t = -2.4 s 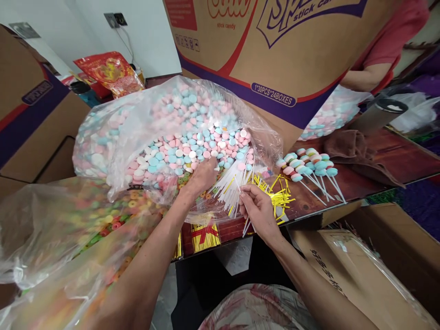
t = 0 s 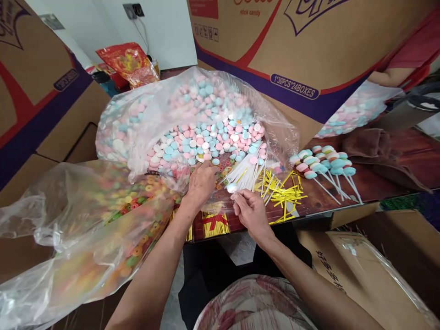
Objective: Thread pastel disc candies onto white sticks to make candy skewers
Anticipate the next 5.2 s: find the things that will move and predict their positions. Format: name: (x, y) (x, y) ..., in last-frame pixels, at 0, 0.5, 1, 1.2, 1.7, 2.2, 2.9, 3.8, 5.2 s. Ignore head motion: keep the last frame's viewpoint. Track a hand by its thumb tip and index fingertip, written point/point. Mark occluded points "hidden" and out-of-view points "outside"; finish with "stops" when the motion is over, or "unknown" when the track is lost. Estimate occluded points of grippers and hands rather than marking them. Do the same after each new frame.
white candy stick: (234, 193) (234, 193) (226, 198) (227, 198) (226, 200) (239, 195) (238, 194) (237, 195) (228, 198)
white and blue disc candy: (232, 188) (230, 188) (224, 194) (225, 194) (223, 196) (236, 189) (237, 188) (234, 189) (224, 193)
small gummy ring candy: hidden (213, 171) (215, 182) (217, 184) (219, 193) (235, 185) (236, 185) (232, 186) hidden
blue disc candy: hidden hidden hidden hidden hidden hidden (229, 147) (219, 167) (220, 185)
left hand: (214, 173)/(222, 172) (221, 173)/(220, 171) (218, 186)/(216, 181) (216, 184)/(218, 181) (220, 191)/(218, 190) (215, 159)/(218, 159) (228, 149)/(233, 147) (223, 172)/(221, 161) (217, 190)/(224, 180)
right hand: (235, 193)/(232, 201) (233, 193)/(229, 200) (227, 199)/(228, 210) (229, 198)/(229, 210) (227, 201)/(229, 213) (237, 195)/(238, 208) (238, 195)/(238, 207) (235, 196)/(234, 206) (224, 198)/(227, 210)

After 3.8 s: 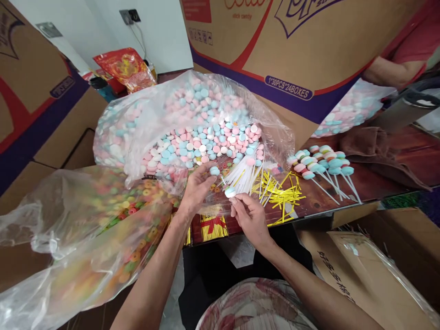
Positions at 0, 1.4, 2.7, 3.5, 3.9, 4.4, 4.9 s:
white candy stick: (233, 198) (224, 201) (233, 199) (230, 199) (231, 199) (224, 204) (223, 206)
white and blue disc candy: (230, 192) (220, 196) (230, 191) (227, 193) (227, 193) (221, 198) (219, 201)
small gummy ring candy: (228, 189) hidden (227, 187) (225, 188) (225, 188) (218, 194) (216, 197)
blue disc candy: (214, 171) (216, 188) (224, 182) (222, 183) (222, 183) (214, 189) (211, 193)
small gummy ring candy: hidden hidden hidden hidden (207, 170) (205, 181) (206, 188)
left hand: (218, 175)/(216, 164) (213, 194)/(220, 183) (211, 172)/(216, 171) (212, 175)/(217, 173) (209, 170)/(210, 170) (207, 181)/(206, 180) (209, 185)/(210, 184)
right hand: (232, 199)/(231, 209) (220, 201)/(224, 214) (232, 202)/(227, 204) (231, 202)/(226, 206) (231, 202)/(226, 205) (226, 206)/(222, 210) (225, 208)/(223, 214)

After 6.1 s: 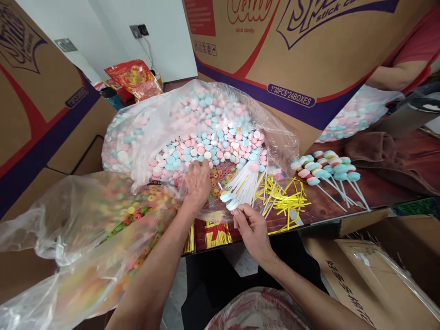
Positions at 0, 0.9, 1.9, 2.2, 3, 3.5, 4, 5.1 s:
white candy stick: (234, 210) (233, 211) (230, 213) (231, 212) (233, 211) (229, 212) (265, 199) hidden
white and blue disc candy: (232, 204) (231, 205) (227, 207) (228, 206) (229, 207) (226, 208) (260, 192) hidden
small gummy ring candy: (230, 201) (229, 202) (224, 204) (225, 203) (227, 203) (223, 204) (255, 188) hidden
blue disc candy: (226, 196) (225, 197) (219, 200) (221, 199) (224, 201) (219, 200) (250, 185) hidden
small gummy ring candy: (224, 192) (223, 193) (217, 196) (218, 196) (222, 197) (217, 197) (246, 180) hidden
white and pink disc candy: hidden (210, 170) (210, 185) (213, 188) (221, 193) (215, 192) (241, 176) hidden
left hand: (202, 171)/(206, 166) (209, 170)/(213, 167) (212, 189)/(211, 180) (213, 192)/(216, 184) (220, 195)/(224, 190) (212, 191)/(215, 187) (204, 182)/(201, 175) (218, 166)/(222, 167)
right hand: (236, 209)/(237, 224) (235, 211)/(235, 224) (230, 212)/(233, 224) (230, 211)/(233, 224) (231, 211)/(232, 222) (228, 211)/(230, 224) (267, 202)/(261, 208) (252, 181)/(250, 174)

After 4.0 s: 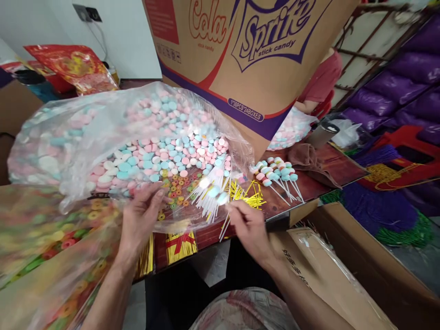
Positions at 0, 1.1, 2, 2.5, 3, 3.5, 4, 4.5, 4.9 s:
white candy stick: hidden hidden hidden (223, 198) (198, 196) (182, 207) (177, 222) (189, 238) (193, 234)
pink disc candy: hidden hidden hidden (212, 172) (191, 208) (170, 211) (156, 206) (169, 217) (179, 212)
left hand: (164, 192)/(163, 185) (184, 174)/(188, 175) (207, 169)/(209, 170) (216, 174)/(215, 174) (191, 208)/(190, 206) (174, 210)/(172, 207) (159, 207)/(159, 200) (171, 219)/(171, 212) (178, 217)/(185, 209)
right hand: (229, 207)/(224, 214) (218, 188)/(216, 181) (220, 195)/(218, 184) (222, 198)/(222, 192) (198, 206)/(198, 210) (189, 214)/(191, 224) (186, 230)/(185, 239) (180, 229)/(182, 245) (179, 213)/(187, 229)

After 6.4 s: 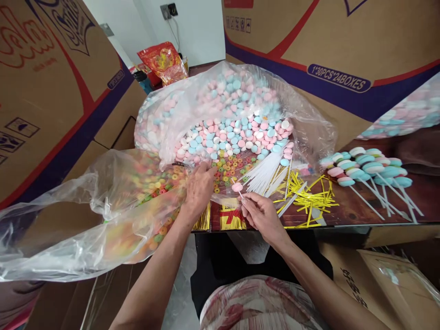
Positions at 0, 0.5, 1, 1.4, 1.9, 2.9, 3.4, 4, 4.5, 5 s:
white candy stick: (241, 196) (245, 194) (245, 193) (242, 192) (243, 192) (255, 187) (253, 189) (253, 189) (251, 184) (243, 187)
pink disc candy: (237, 187) (241, 185) (241, 184) (237, 185) (238, 185) (253, 180) (251, 184) (251, 183) (249, 178) (239, 180)
red gummy ring candy: hidden hidden (224, 170) (229, 176) (232, 180) (251, 175) (249, 178) (249, 178) (246, 172) (237, 176)
white and pink disc candy: hidden hidden hidden hidden hidden hidden hidden (240, 141) (233, 164) (227, 173)
left hand: (211, 176)/(218, 174) (226, 174)/(230, 176) (230, 169)/(228, 174) (232, 174)/(228, 176) (234, 173)/(230, 174) (229, 149)/(232, 148) (232, 145)/(233, 140) (239, 150)/(248, 147) (237, 163)/(232, 161) (231, 173)/(227, 171)
right hand: (241, 197)/(239, 203) (244, 195)/(240, 200) (245, 194)/(238, 191) (245, 195)/(241, 202) (247, 195)/(246, 206) (253, 184)/(254, 198) (253, 188)/(254, 201) (253, 188)/(253, 201) (249, 185)/(247, 188) (241, 188)/(241, 195)

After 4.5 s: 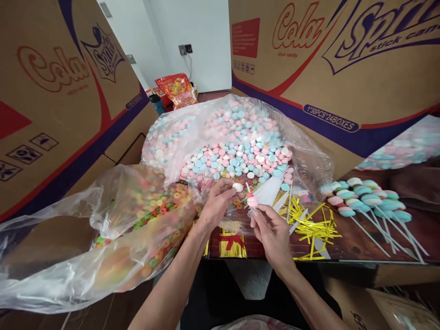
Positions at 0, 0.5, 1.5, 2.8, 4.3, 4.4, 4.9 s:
white candy stick: (254, 209) (246, 211) (238, 220) (256, 209) (244, 216) stops
pink disc candy: (252, 202) (242, 204) (233, 213) (254, 202) (240, 209) stops
red gummy ring candy: (250, 195) (240, 199) (230, 209) (252, 197) (237, 204) stops
white and pink disc candy: (238, 187) (232, 196) (216, 194) (250, 193) (233, 200) stops
small gummy ring candy: hidden hidden hidden hidden (224, 188) (224, 191) (226, 197)
left hand: (241, 187)/(237, 183) (235, 197)/(232, 193) (219, 196)/(218, 185) (230, 191)/(236, 183) (226, 189)/(227, 184) (226, 190)/(226, 186) (226, 194)/(222, 191)
right hand: (253, 210)/(250, 212) (245, 212)/(244, 219) (239, 220)/(238, 230) (252, 205)/(256, 220) (243, 214)/(241, 223) (244, 215)/(241, 223) (244, 218)/(243, 228)

